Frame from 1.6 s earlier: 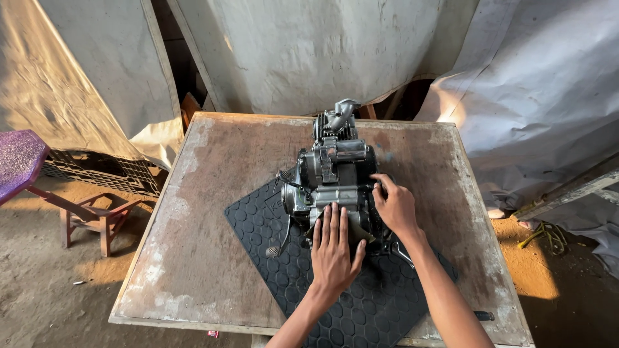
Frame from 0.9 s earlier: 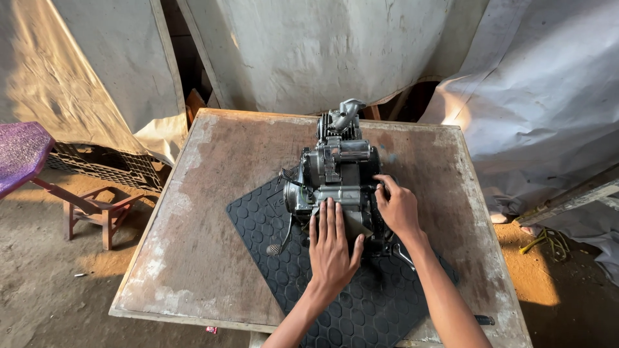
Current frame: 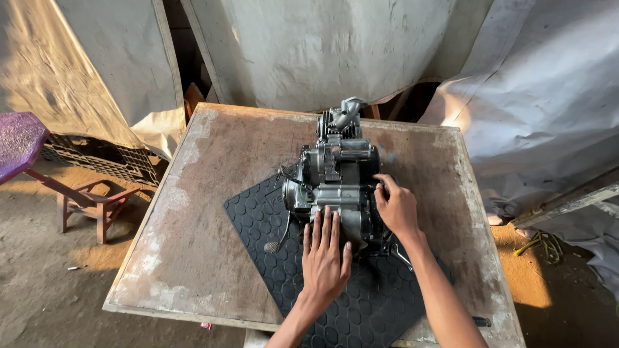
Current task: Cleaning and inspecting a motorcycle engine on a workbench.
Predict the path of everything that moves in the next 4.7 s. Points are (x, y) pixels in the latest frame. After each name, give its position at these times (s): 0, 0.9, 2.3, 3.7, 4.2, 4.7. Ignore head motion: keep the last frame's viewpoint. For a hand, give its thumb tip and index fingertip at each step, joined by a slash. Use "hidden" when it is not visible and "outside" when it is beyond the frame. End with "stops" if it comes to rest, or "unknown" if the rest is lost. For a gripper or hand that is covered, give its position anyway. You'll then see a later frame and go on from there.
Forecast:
olive green cloth: (339, 229) (340, 209) (342, 212) (346, 209) (347, 221) (344, 235)
left hand: (348, 244)/(334, 213) (347, 239)/(342, 207) (348, 233)/(346, 211) (370, 210)/(350, 179) (368, 233)/(350, 200) (366, 256)/(347, 220)

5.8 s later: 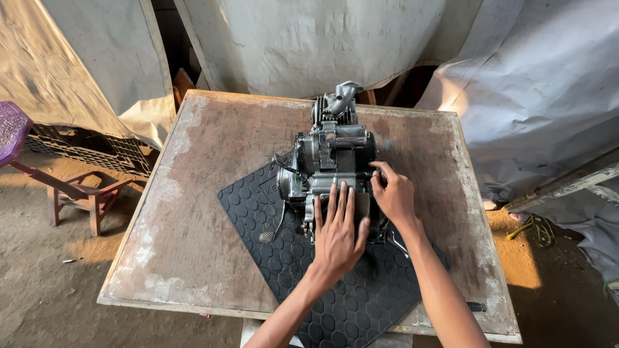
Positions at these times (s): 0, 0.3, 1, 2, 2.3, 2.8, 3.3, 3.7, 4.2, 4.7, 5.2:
olive green cloth: (344, 212) (344, 215) (338, 215) (332, 204) (334, 196) (335, 213) (333, 209) (336, 198) (333, 212) (338, 196) (336, 211)
left hand: (367, 220)/(352, 190) (341, 209)/(347, 196) (332, 200)/(344, 187) (365, 223)/(353, 191) (374, 204)/(354, 171) (370, 235)/(353, 201) (368, 231)/(354, 196) (373, 212)/(356, 181) (369, 239)/(348, 204) (377, 206)/(357, 177) (371, 233)/(354, 200)

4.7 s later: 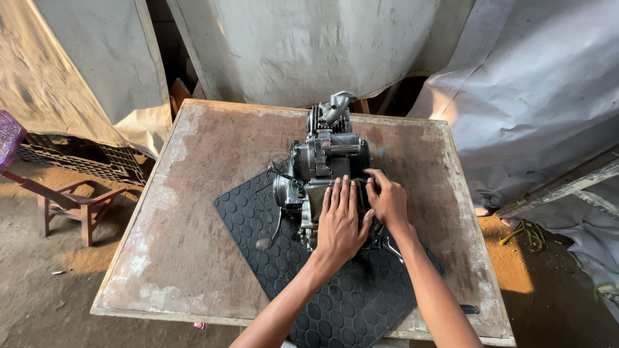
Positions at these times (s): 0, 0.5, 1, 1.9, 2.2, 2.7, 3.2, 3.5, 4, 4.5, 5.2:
olive green cloth: (334, 201) (332, 216) (333, 201) (329, 211) (329, 203) (327, 213) (325, 205) (333, 219) (336, 220) (340, 208) (338, 223)
left hand: (372, 211)/(353, 183) (367, 237)/(350, 205) (365, 217)/(351, 187) (363, 237)/(342, 201) (360, 226)/(339, 193) (364, 240)/(336, 206) (358, 222)/(329, 192) (368, 248)/(345, 211) (371, 248)/(351, 206) (370, 231)/(347, 191) (371, 252)/(349, 212)

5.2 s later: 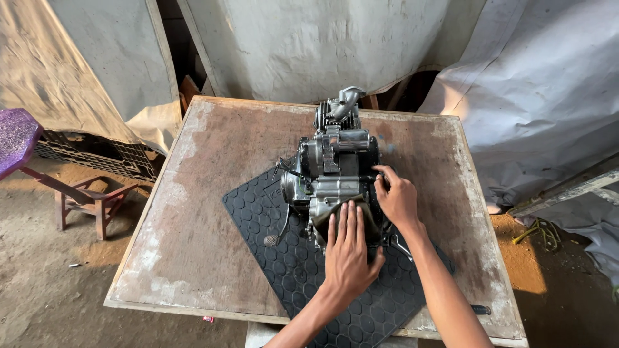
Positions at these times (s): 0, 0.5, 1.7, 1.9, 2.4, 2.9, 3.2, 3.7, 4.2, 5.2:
left hand: (379, 249)/(356, 208) (374, 243)/(358, 202) (377, 257)/(362, 215) (382, 238)/(364, 194) (373, 245)/(361, 202) (369, 247)/(351, 208) (369, 241)/(353, 202) (373, 235)/(354, 189) (371, 242)/(353, 198) (367, 242)/(350, 206)

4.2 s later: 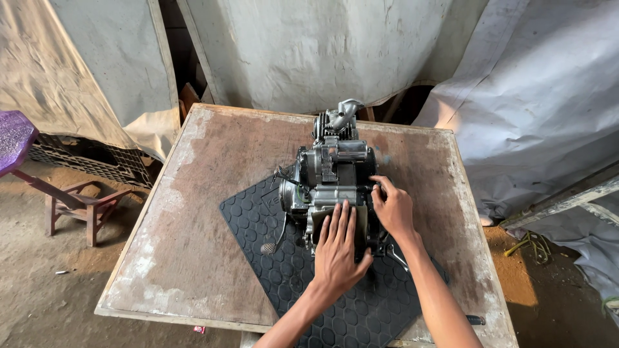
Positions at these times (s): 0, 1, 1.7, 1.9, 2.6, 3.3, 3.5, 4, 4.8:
olive green cloth: (339, 225) (340, 223) (342, 205) (341, 225) (340, 223) (338, 223) (342, 208) (338, 220) (339, 221)
left hand: (368, 250)/(352, 207) (364, 250)/(348, 215) (371, 234)/(355, 194) (367, 255)/(357, 217) (364, 249)/(349, 213) (364, 253)/(349, 216) (371, 225)/(355, 190) (364, 246)/(351, 212) (366, 249)/(352, 214)

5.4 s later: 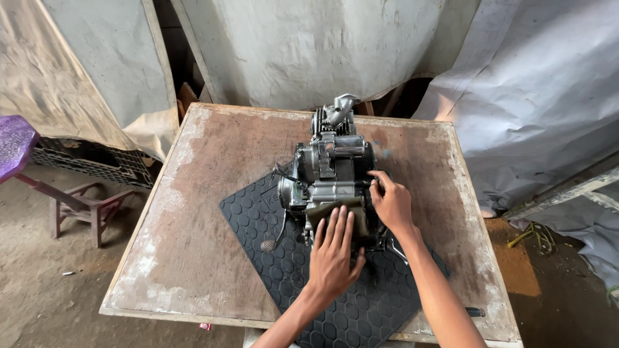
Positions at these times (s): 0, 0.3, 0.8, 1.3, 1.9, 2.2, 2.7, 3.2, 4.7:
olive green cloth: (337, 219) (337, 201) (334, 218) (343, 191) (341, 198) (340, 198) (331, 194) (318, 206) (322, 212)
left hand: (360, 249)/(351, 213) (365, 225)/(350, 190) (359, 247)/(344, 210) (364, 205)/(352, 178) (372, 223)/(356, 187) (365, 228)/(354, 188) (361, 211)/(344, 177) (335, 229)/(329, 196) (339, 237)/(333, 206)

